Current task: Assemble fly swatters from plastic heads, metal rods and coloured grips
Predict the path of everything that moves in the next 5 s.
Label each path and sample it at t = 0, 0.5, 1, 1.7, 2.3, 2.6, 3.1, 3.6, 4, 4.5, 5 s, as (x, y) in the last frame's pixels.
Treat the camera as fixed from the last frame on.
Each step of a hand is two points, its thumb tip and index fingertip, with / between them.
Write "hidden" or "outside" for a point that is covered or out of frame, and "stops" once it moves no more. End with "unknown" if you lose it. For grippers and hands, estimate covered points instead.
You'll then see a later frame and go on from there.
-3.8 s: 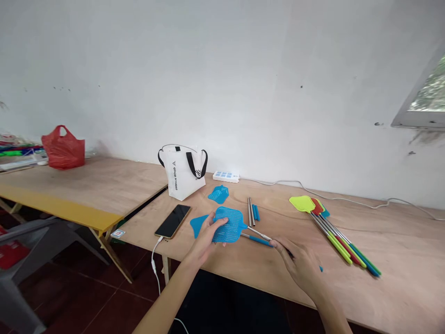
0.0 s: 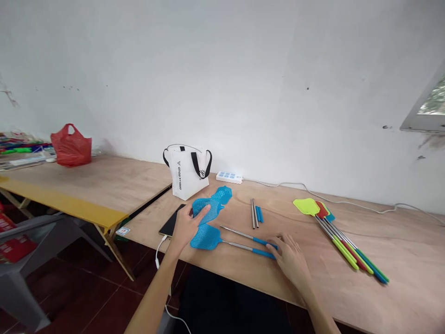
blue plastic swatter head: (206, 210) (211, 212) (214, 216) (212, 216) (212, 216) (214, 217) (215, 222) (214, 219) (219, 222) (236, 232) (239, 234)
metal rod with blue grip: (251, 238) (269, 225) (281, 225) (276, 226) (280, 226) (276, 227) (276, 233) (273, 234) (276, 239) (294, 255) (298, 258)
left hand: (210, 207)/(204, 214) (215, 207)/(211, 209) (215, 207)/(213, 208) (214, 208)/(212, 208) (214, 208)/(212, 208) (216, 208)/(213, 208) (220, 214)/(216, 213) (217, 212)/(213, 212) (222, 215)/(217, 216) (240, 225)/(234, 226) (243, 229)/(234, 234)
right hand: (269, 244)/(267, 244) (290, 235)/(287, 235) (307, 234)/(304, 230) (301, 234)/(299, 231) (308, 236)/(305, 231) (304, 236)/(301, 231) (305, 238)/(302, 234) (300, 241)/(299, 246) (291, 248)/(287, 248) (275, 249)/(271, 252) (276, 250)/(269, 256)

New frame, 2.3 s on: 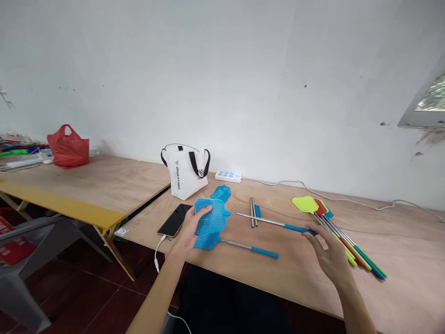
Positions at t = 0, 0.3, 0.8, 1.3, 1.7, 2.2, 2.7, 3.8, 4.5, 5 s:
blue plastic swatter head: (210, 215) (212, 216) (213, 221) (212, 218) (217, 221) (234, 231) (237, 233) (218, 223) (211, 227) (212, 226)
metal rod with blue grip: (279, 225) (275, 225) (275, 231) (272, 232) (274, 237) (292, 253) (297, 256) (267, 240) (256, 239) (256, 237)
left hand: (213, 207)/(210, 208) (214, 207)/(212, 207) (218, 213)/(214, 212) (216, 211)/(212, 211) (221, 214)/(216, 215) (238, 223)/(233, 225) (241, 228)/(233, 233) (223, 216)/(219, 218) (212, 226)/(207, 209) (214, 227)/(211, 214)
right hand: (306, 233)/(304, 229) (302, 234)/(300, 229) (303, 235)/(300, 232) (299, 239)/(297, 243) (290, 245)/(286, 246) (274, 247)/(270, 250) (275, 248)/(268, 254) (275, 245)/(270, 242) (271, 244)/(268, 245) (274, 243)/(270, 241)

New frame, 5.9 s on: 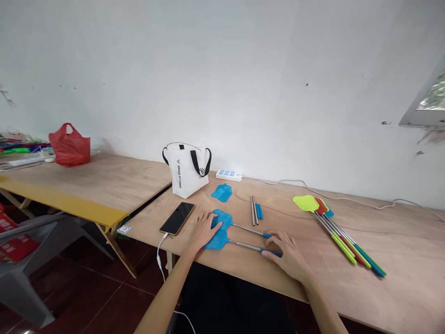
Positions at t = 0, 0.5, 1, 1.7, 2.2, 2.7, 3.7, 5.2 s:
right hand: (265, 249)/(267, 248) (269, 247)/(269, 249) (266, 245)/(267, 245) (290, 239)/(286, 232) (294, 240)/(289, 233) stops

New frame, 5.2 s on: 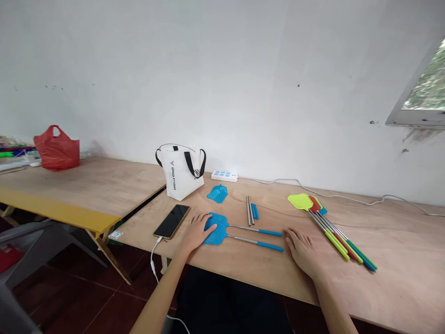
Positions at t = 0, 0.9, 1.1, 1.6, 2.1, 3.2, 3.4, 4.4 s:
blue plastic swatter head: (214, 223) (214, 223) (214, 223) (214, 223) (214, 223) (214, 227) (215, 227) (212, 236)
metal rod with blue grip: (257, 230) (257, 230) (257, 230) (257, 230) (257, 230) (258, 235) (259, 235) (257, 240)
left hand: (215, 224)/(214, 216) (215, 224)/(214, 216) (215, 224)/(214, 216) (215, 224)/(213, 216) (215, 224)/(214, 216) (214, 222)/(214, 218) (215, 223)/(215, 217) (215, 221)/(212, 226)
right hand: (290, 238)/(284, 232) (290, 239)/(284, 232) (290, 239)/(284, 232) (290, 238)/(284, 232) (289, 238)/(282, 232) (276, 244)/(270, 240) (273, 245)/(268, 238) (272, 244)/(266, 241)

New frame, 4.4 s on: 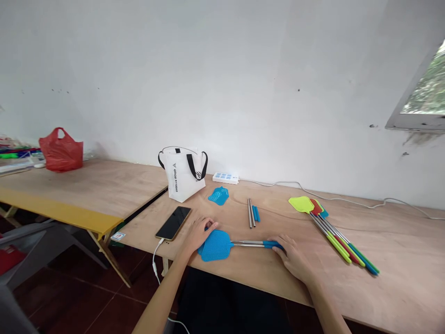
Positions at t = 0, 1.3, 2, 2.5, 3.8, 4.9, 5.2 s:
blue fly swatter: (241, 245) (244, 245) (249, 229) (248, 240) (254, 240) (249, 239) (247, 248)
blue plastic swatter head: (213, 238) (219, 228) stops
left hand: (217, 223)/(214, 228) (230, 234)/(231, 228) (218, 227)/(215, 230) (241, 237)/(238, 241) (244, 238)/(241, 244) (235, 237)/(231, 242) (248, 249)/(243, 252)
right hand: (274, 247)/(267, 244) (269, 247)/(267, 249) (307, 239)/(298, 239) (282, 246)/(275, 245) (279, 244)/(272, 240) (293, 246)/(294, 256) (259, 246)/(257, 252)

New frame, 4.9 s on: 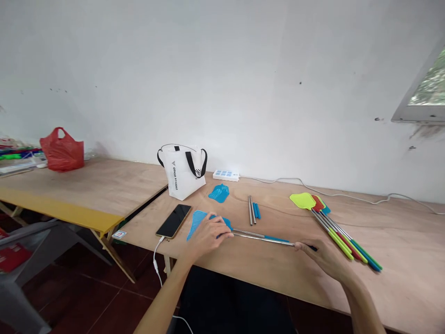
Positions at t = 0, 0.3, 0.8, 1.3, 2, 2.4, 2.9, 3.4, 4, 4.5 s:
blue fly swatter: (249, 237) (248, 245) (243, 245) (244, 242) (245, 244) (244, 243) (251, 251) (242, 246) stops
blue plastic swatter head: (219, 226) (219, 226) (219, 226) (219, 226) (219, 226) (219, 226) (219, 226) (219, 226) (210, 223) (211, 228)
left hand: (235, 235)/(231, 240) (248, 246)/(243, 249) (240, 245)/(235, 247) (239, 243)/(235, 246) (241, 244)/(238, 245) (236, 239)/(234, 246) (241, 250)/(241, 251) (229, 244)/(228, 246) (238, 228)/(241, 218) (241, 234)/(239, 237)
right hand: (293, 243)/(295, 253) (259, 244)/(257, 249) (255, 246)/(254, 250) (258, 246)/(257, 249) (258, 246)/(256, 248) (257, 247)/(252, 245) (246, 252)/(243, 254) (274, 237)/(271, 238) (283, 232)/(279, 232) (264, 240)/(261, 238)

